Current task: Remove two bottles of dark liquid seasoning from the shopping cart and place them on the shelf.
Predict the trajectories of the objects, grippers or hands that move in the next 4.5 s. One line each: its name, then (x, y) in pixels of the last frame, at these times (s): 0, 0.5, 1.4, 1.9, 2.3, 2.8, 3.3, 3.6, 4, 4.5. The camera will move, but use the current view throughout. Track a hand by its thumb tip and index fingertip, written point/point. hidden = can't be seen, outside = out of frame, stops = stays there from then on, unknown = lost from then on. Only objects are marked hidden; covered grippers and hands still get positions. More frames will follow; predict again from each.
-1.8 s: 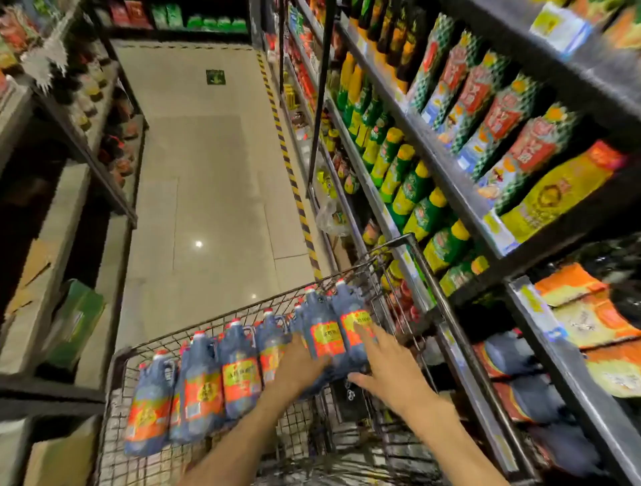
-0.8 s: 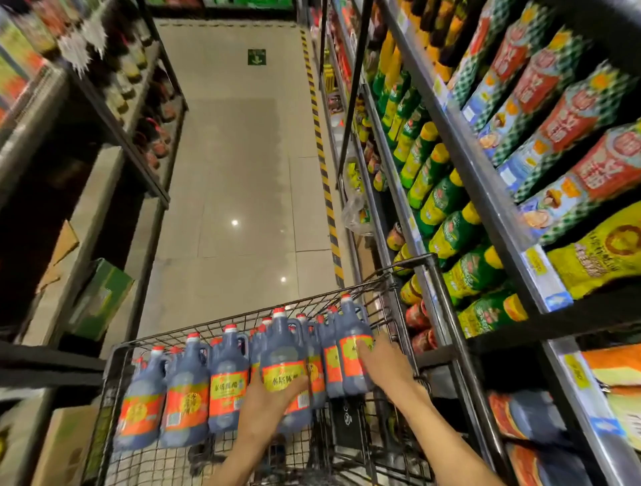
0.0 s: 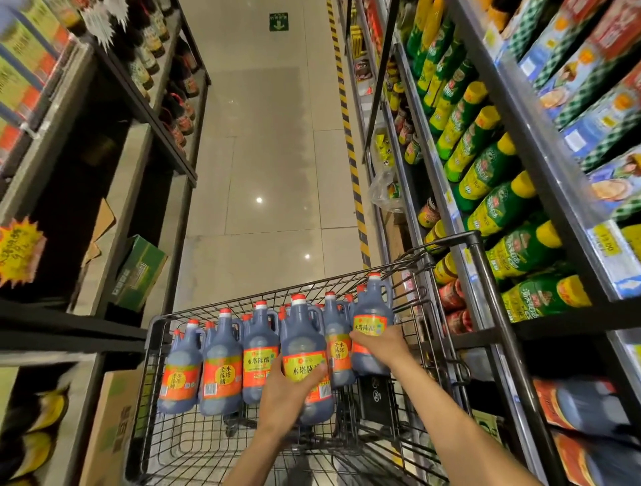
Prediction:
dark vinegar jug with yellow label: (306, 363) (299, 360) outside hidden hidden hidden hidden hidden hidden hidden
dark vinegar jug with yellow label: (372, 327) (375, 361) outside hidden hidden hidden hidden hidden hidden hidden
left hand: (328, 367)/(304, 355) (320, 374)/(297, 349) outside unknown
right hand: (348, 339)/(373, 335) (355, 379)/(365, 363) outside unknown

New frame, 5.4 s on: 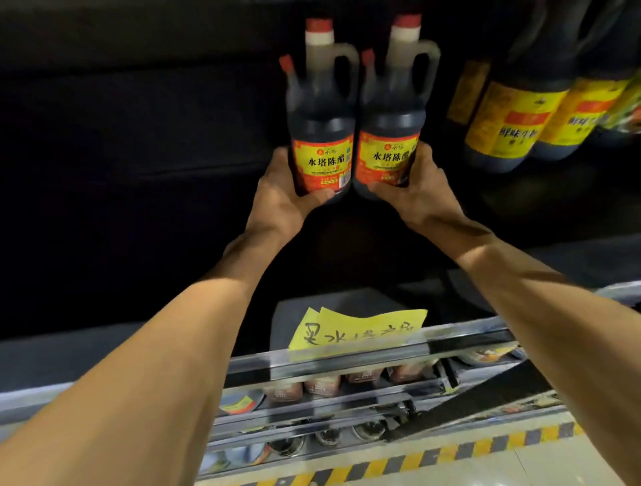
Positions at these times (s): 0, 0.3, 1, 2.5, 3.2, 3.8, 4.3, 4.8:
dark vinegar jug with yellow label: (322, 135) (321, 118) (321, 116) (303, 158) stops
dark vinegar jug with yellow label: (390, 130) (383, 114) (381, 111) (361, 148) stops
left hand: (332, 192)/(303, 162) (329, 174)/(298, 141) (326, 169)/(288, 135) (65, 337)/(26, 249) unknown
right hand: (365, 181)/(399, 149) (366, 167)/(395, 135) (363, 171)/(395, 143) (210, 296)/(202, 203) unknown

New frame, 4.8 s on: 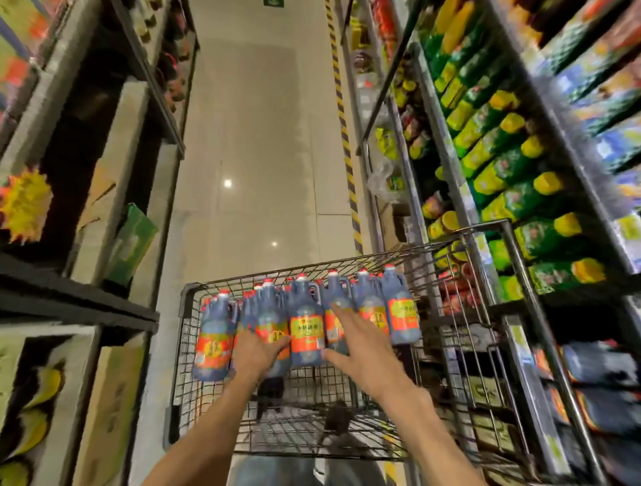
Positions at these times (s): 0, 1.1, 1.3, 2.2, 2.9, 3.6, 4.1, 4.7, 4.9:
dark vinegar jug with orange label: (271, 331) (202, 351) (212, 341) outside outside hidden hidden hidden hidden
dark vinegar jug with yellow label: (306, 325) (296, 328) (298, 329) outside hidden hidden hidden hidden hidden
left hand: (292, 340)/(267, 338) (225, 358)/(200, 346) (230, 352)/(207, 334) outside outside unknown
right hand: (322, 350)/(332, 303) (276, 325)/(317, 321) (280, 335)/(313, 317) outside unknown

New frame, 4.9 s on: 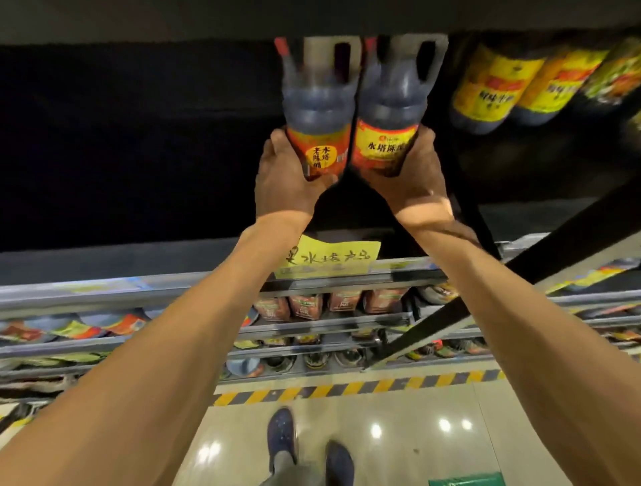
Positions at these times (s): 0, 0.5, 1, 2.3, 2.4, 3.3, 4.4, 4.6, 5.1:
dark vinegar jug with orange label: (319, 122) (324, 100) (324, 97) (292, 126) stops
dark vinegar jug with yellow label: (388, 118) (387, 98) (388, 97) (360, 124) stops
left hand: (335, 175)/(292, 142) (338, 154)/(302, 130) (339, 154)/(299, 123) outside outside unknown
right hand: (355, 165)/(405, 135) (358, 150)/(401, 116) (357, 150)/(401, 113) (99, 303)/(57, 182) outside unknown

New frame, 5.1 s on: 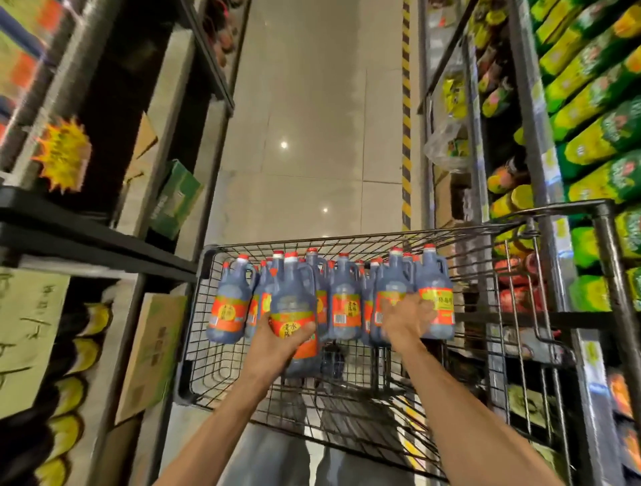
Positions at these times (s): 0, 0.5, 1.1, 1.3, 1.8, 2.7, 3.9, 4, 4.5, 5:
dark vinegar jug with orange label: (294, 319) (279, 321) (308, 350) (347, 390) outside hidden hidden hidden hidden hidden
dark vinegar jug with orange label: (393, 297) (371, 301) (390, 373) (434, 458) outside hidden hidden hidden hidden hidden
left hand: (316, 326)/(286, 309) (301, 332)/(274, 317) (329, 370)/(304, 310) (355, 410)/(342, 346) outside unknown
right hand: (381, 301)/(410, 305) (345, 301)/(367, 306) (361, 377)/(395, 340) (400, 454)/(435, 415) outside unknown

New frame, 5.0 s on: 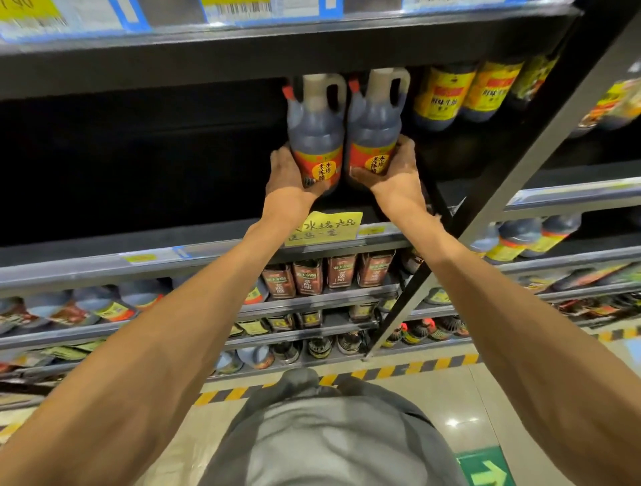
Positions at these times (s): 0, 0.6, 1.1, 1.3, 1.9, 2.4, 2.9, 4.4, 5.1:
dark vinegar jug with orange label: (317, 142) (321, 144) (322, 145) (320, 146) (270, 161) hidden hidden hidden hidden
dark vinegar jug with orange label: (374, 135) (378, 136) (379, 135) (378, 137) (325, 155) hidden hidden hidden hidden
left hand: (327, 184)/(296, 154) (330, 184)/(298, 146) (332, 184)/(297, 142) (320, 180)/(274, 139) (53, 330)/(5, 298) outside outside outside outside
right hand: (350, 168)/(388, 142) (354, 168)/(393, 141) (354, 166)/(396, 139) (356, 176)/(406, 135) (124, 304)/(100, 231) outside outside outside outside

